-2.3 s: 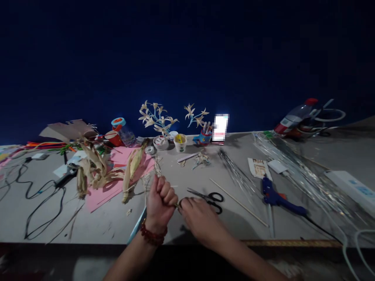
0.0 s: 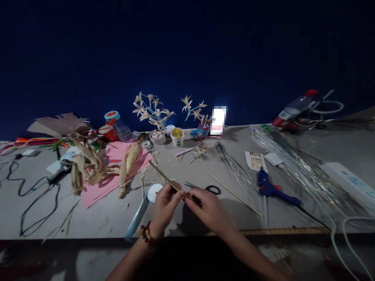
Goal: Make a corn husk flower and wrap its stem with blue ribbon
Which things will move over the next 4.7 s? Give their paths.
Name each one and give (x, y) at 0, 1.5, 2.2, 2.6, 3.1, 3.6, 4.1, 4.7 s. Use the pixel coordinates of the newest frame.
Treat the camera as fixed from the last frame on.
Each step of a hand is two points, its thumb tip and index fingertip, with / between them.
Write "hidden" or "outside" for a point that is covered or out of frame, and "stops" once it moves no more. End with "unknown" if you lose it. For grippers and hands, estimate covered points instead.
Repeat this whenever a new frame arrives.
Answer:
dried corn husk leaf: (173, 185) (187, 193) (185, 194) (186, 194) (186, 194) (125, 187) (136, 183) (136, 183)
thin corn husk strip: hidden hidden hidden hidden hidden hidden (205, 207) (196, 197)
left hand: (184, 190)/(183, 191) (186, 199)/(184, 203) (186, 199)/(185, 203) (186, 198)/(184, 204) (186, 202)/(184, 210) (131, 192)/(130, 191) (179, 190)/(180, 188) (181, 191)/(180, 189)
right hand: (184, 197)/(189, 204) (191, 197)/(191, 201) (190, 198)/(191, 200) (191, 197)/(192, 201) (193, 194)/(192, 196) unknown

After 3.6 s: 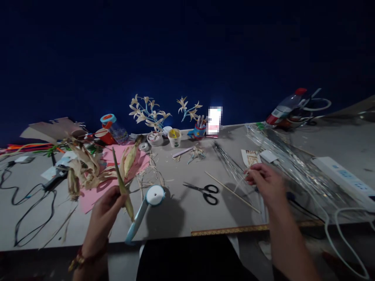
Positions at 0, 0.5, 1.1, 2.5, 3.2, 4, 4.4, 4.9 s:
dried corn husk leaf: (124, 190) (134, 186) stops
thin corn husk strip: hidden (203, 207) (194, 197) (185, 194) (186, 199) (185, 190) (186, 198) (188, 196)
left hand: (129, 194)/(128, 194) (177, 191)/(179, 188) (179, 191)/(179, 190) (180, 188)/(182, 192) (179, 189)/(178, 190) (183, 190)/(186, 191) (179, 186)/(182, 187) (181, 191)/(182, 190)

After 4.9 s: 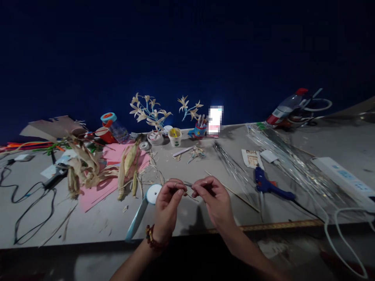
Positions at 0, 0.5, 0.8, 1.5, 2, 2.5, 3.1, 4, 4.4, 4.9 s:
thin corn husk strip: (189, 195) (185, 194) (184, 191) (180, 184) (178, 185) (180, 190) (185, 189) (184, 188) (183, 191) (190, 192)
left hand: (182, 189)/(183, 189) (177, 185)/(176, 183) (175, 184)/(175, 183) (176, 181)/(172, 178) (178, 180)/(175, 179) (179, 182)/(177, 181) (179, 185)/(178, 183) (181, 186)/(175, 182) (180, 186)/(175, 182) (188, 192)/(186, 190)
right hand: (195, 186)/(200, 187) (194, 187)/(196, 184) (187, 195)/(189, 192) (188, 192)/(185, 189) (181, 207)/(179, 206) (189, 204)/(187, 205) (200, 190)/(192, 192) (204, 195)/(206, 196) (203, 208)/(201, 210) (195, 194)/(197, 177)

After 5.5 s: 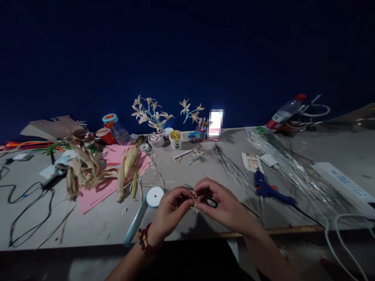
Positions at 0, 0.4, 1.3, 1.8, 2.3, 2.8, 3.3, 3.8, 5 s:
thin corn husk strip: (195, 197) (195, 199) (201, 195) (200, 194) (199, 194) (201, 191) (201, 191) (200, 187) (191, 206)
left hand: (195, 200)/(194, 201) (194, 202)/(195, 205) (188, 199)/(194, 200) (192, 197)/(195, 199) (190, 197)/(190, 205) (186, 198)/(187, 200) (186, 195)/(188, 198) (187, 196)/(187, 200) (180, 199)/(182, 203)
right hand: (197, 203)/(194, 194) (197, 201)/(195, 198) (208, 187)/(210, 183) (209, 187)/(211, 185) (210, 186)/(213, 186) (219, 180)/(222, 179) (221, 178)/(223, 177) (218, 179)/(219, 173) (203, 199)/(203, 195)

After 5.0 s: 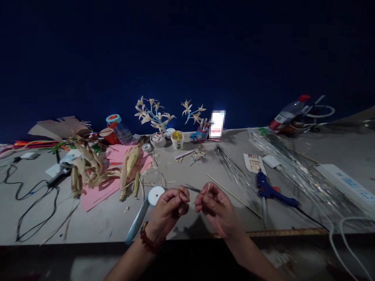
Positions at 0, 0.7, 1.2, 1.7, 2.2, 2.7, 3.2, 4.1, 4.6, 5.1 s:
left hand: (182, 197)/(184, 201) (186, 205)/(183, 209) (192, 201)/(189, 208) (191, 206)/(188, 207) (189, 209)/(188, 208) (187, 202)/(190, 204) (193, 198)/(190, 202) (188, 204)/(190, 207) (185, 205)/(187, 213) (189, 208)/(192, 201)
right hand: (205, 198)/(204, 194) (202, 198)/(204, 199) (195, 204)/(192, 204) (197, 207)/(185, 202) (192, 206)/(189, 206) (195, 200)/(193, 203) (197, 198)/(193, 203) (198, 210)/(189, 207) (194, 211)/(188, 210) (198, 212)/(189, 210)

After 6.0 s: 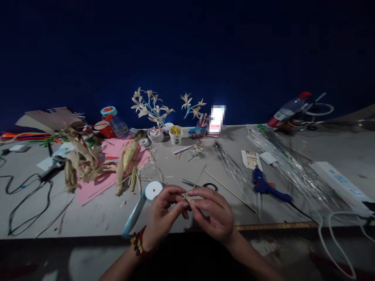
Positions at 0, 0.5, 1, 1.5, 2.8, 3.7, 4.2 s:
left hand: (188, 200)/(184, 193) (187, 201)/(183, 201) (184, 200)/(183, 201) (181, 202)/(187, 203) (188, 197)/(184, 196) (186, 194)/(189, 193) (189, 194)/(191, 197)
right hand: (195, 205)/(190, 207) (195, 207)/(190, 209) (196, 202)/(192, 202) (194, 194)/(194, 199) (198, 191)/(198, 196) stops

